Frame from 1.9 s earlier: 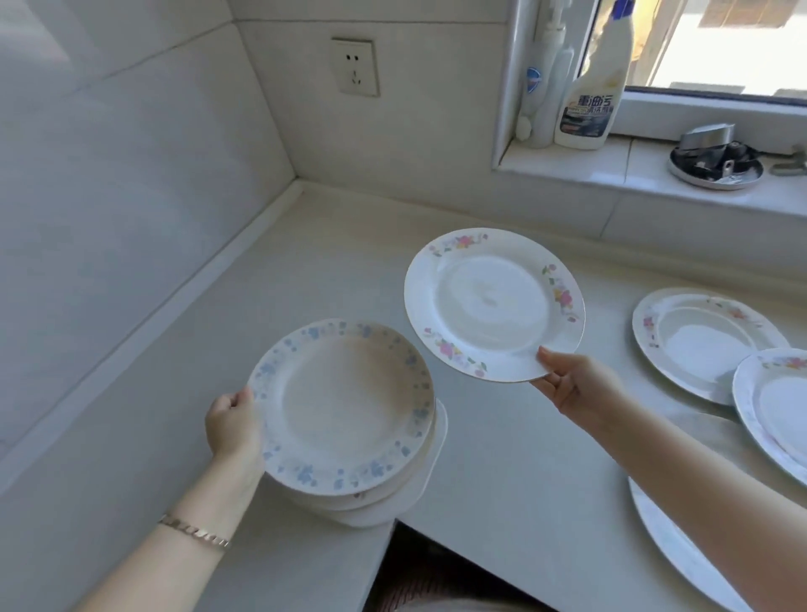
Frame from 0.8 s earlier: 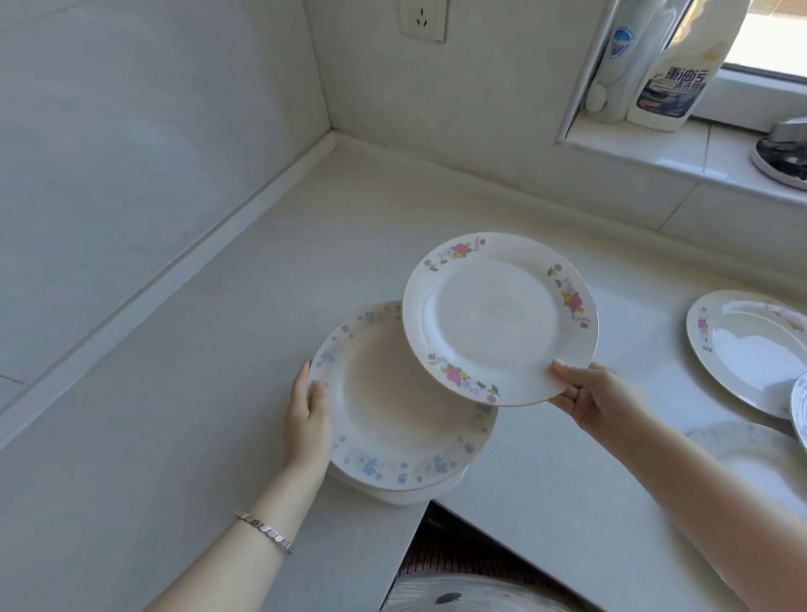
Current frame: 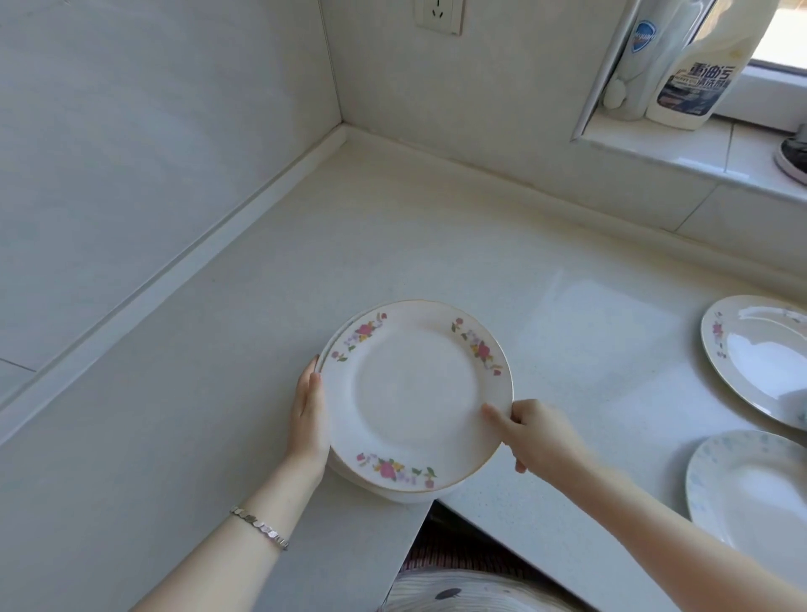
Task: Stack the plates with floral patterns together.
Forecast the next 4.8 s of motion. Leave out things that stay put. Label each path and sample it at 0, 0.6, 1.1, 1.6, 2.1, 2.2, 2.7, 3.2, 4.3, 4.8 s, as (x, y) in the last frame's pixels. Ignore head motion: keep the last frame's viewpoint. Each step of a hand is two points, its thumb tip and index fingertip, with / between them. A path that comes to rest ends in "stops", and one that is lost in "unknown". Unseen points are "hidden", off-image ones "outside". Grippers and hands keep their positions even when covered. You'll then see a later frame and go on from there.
pink floral plate: (415, 395) (405, 388) (389, 372) (389, 372) (389, 372) (389, 372) (389, 372) (389, 372) hidden hidden
pink floral plate: outside outside outside outside outside outside outside (736, 341) (408, 386) (399, 401)
pink floral plate: hidden hidden hidden outside outside outside outside outside (571, 260) (493, 320)
left hand: (313, 371)/(317, 352) (318, 372)/(310, 349) (544, 404)/(546, 419) outside outside outside outside (713, 383)/(739, 371) (334, 416)/(341, 401) (332, 405)/(308, 424)
right hand: (487, 402)/(509, 440) (471, 372)/(496, 346) (625, 443)/(619, 449) outside outside outside outside outside (578, 319)/(575, 299) (533, 375)/(528, 369)

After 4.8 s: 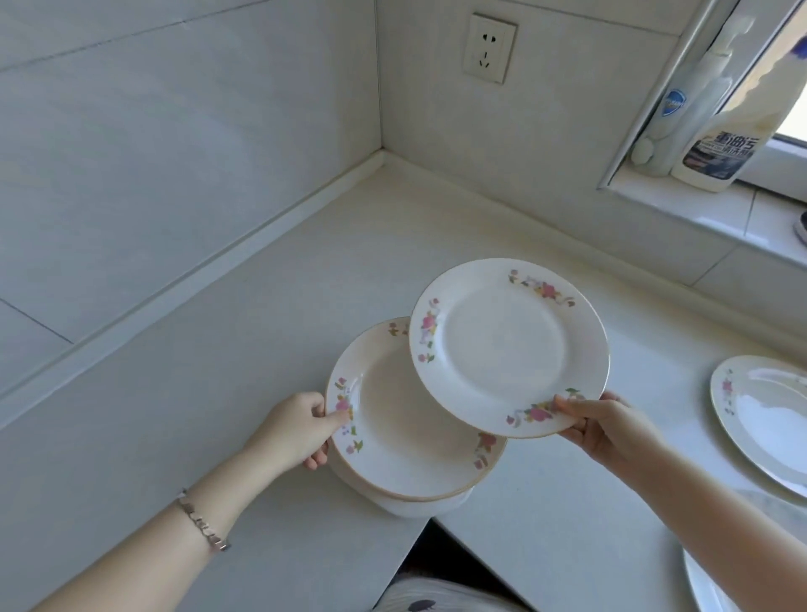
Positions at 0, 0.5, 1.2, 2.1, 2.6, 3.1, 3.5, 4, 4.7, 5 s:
pink floral plate: (410, 414) (358, 395) hidden hidden hidden hidden hidden hidden hidden hidden
pink floral plate: (508, 347) (447, 404) (422, 406) (369, 390) (369, 390) (369, 390) (369, 390) (369, 390) hidden hidden
blue floral plate: (738, 562) (738, 562) (738, 562) (738, 562) (764, 606) (740, 540) (659, 426) (424, 385) (420, 398) (417, 401)
pink floral plate: (803, 426) (803, 426) (803, 426) (803, 426) (803, 426) outside outside (686, 352) (593, 330) (530, 337)
left hand: (347, 409)/(323, 423) (330, 364)/(336, 360) (336, 374)/(338, 354) (636, 464)/(653, 472) (695, 510)/(693, 523) (659, 461)/(670, 470) (570, 384)/(593, 394) (340, 373)/(348, 380) (335, 376)/(316, 399) (335, 378)/(325, 387)
right hand: (543, 403)/(538, 397) (500, 444)/(494, 425) (484, 390)/(508, 372) (730, 507)/(712, 502) outside outside outside (708, 411)/(720, 402) (631, 385)/(643, 377) (583, 387)/(583, 371)

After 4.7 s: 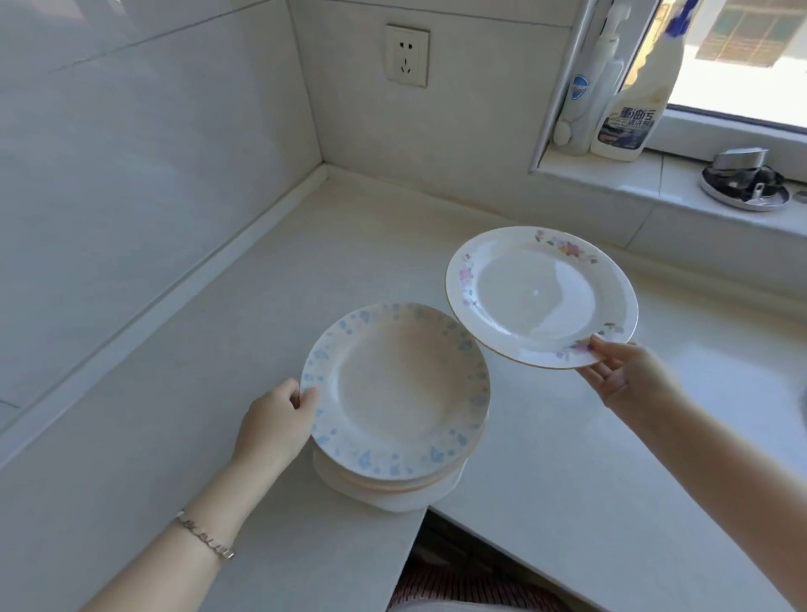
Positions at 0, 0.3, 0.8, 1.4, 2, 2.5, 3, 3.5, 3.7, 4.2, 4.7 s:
blue floral plate: (395, 391) (393, 396) (329, 337) hidden hidden hidden hidden hidden hidden hidden hidden
pink floral plate: (541, 297) (486, 314) (412, 397) (397, 392) (396, 389) (381, 382) stops
pink floral plate: outside outside outside outside outside outside outside outside outside outside (744, 347)
left hand: (308, 386)/(293, 412) (308, 388)/(300, 398) (298, 375)/(300, 355) (305, 368)/(305, 351) (298, 384)/(342, 382) (478, 355)/(498, 356) outside outside outside (806, 433)/outside (631, 348)/(661, 355)
right hand: (583, 341)/(592, 332) (541, 350)/(539, 336) (480, 389)/(473, 391) (456, 361)/(461, 344) (461, 372)/(452, 359) (578, 403)/(570, 405) outside outside outside outside outside

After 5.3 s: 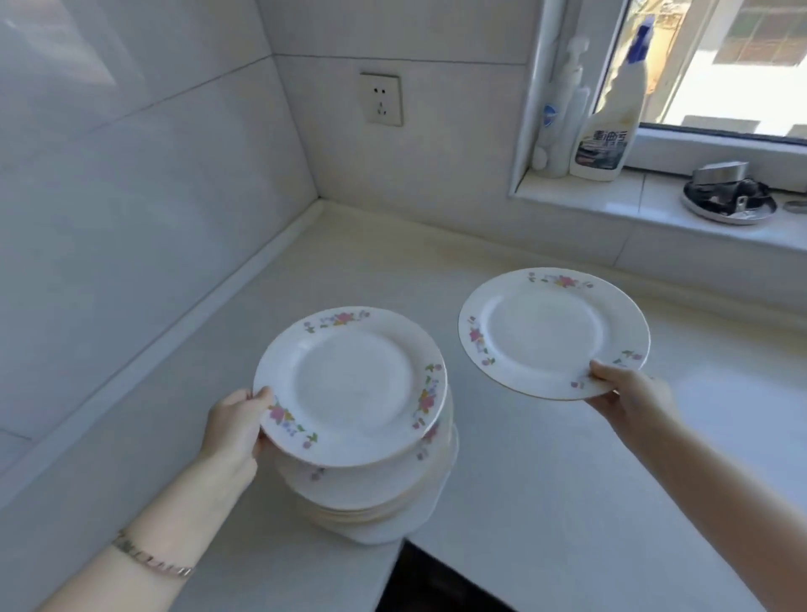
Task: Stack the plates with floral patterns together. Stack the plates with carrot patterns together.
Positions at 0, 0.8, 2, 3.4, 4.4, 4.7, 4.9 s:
pink floral plate: (349, 386) (360, 421) hidden hidden hidden hidden hidden
pink floral plate: (554, 333) (511, 325) (372, 419) (379, 486) stops
left hand: (272, 391)/(273, 402) (277, 414)/(248, 437) (264, 407)/(274, 386) (447, 357)/(457, 360) outside outside outside
right hand: (585, 366)/(590, 365) (534, 353)/(539, 350) (421, 406)/(442, 432) (540, 391)/(528, 391) outside outside outside

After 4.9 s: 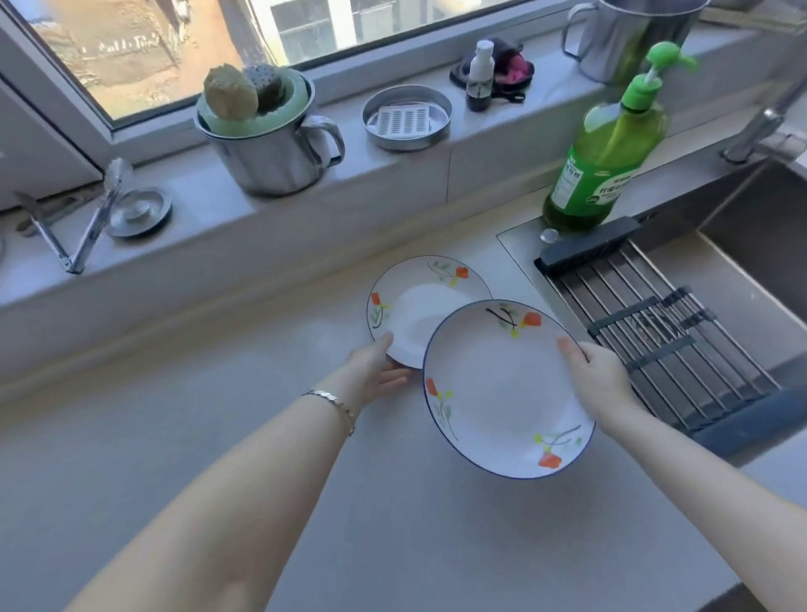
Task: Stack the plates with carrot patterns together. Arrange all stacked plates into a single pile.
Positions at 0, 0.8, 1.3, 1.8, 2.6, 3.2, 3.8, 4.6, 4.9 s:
blue-rimmed carrot plate: (509, 387) (329, 375) outside outside outside outside outside outside outside
blue-rimmed carrot plate: (425, 307) (27, 520) hidden hidden outside outside hidden hidden hidden
left hand: (393, 337)/(395, 355) outside/(12, 563) unknown
right hand: (562, 338)/(574, 370) (393, 358)/(391, 393) outside outside outside outside outside outside outside

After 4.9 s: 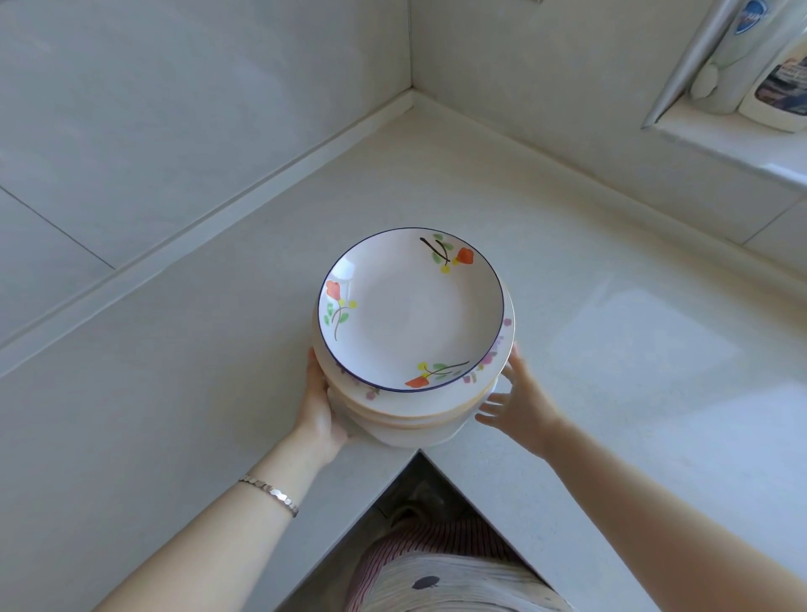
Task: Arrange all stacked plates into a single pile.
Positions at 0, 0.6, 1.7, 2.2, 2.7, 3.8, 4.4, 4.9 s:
blue-rimmed carrot plate: (410, 309) (410, 312) (424, 134) (430, 74) (428, 74) (424, 67) (421, 70) (416, 65)
stack of plates on a white platter: (412, 397) (412, 398) (422, 196) (424, 136) (425, 143) (422, 140) (417, 140) (410, 118)
left hand: (317, 346)/(368, 354) (320, 351)/(367, 367) (361, 157)/(387, 184) (369, 107)/(385, 139) (376, 167)/(375, 172) (373, 174)/(369, 176) (364, 157)/(364, 165) (357, 53)/(365, 66)
right hand: (505, 346)/(483, 353) (502, 347)/(479, 384) (485, 163)/(471, 213) (477, 97)/(473, 167) (463, 163)/(460, 166) (454, 168)/(458, 166) (455, 167)/(455, 167) (458, 58)/(444, 78)

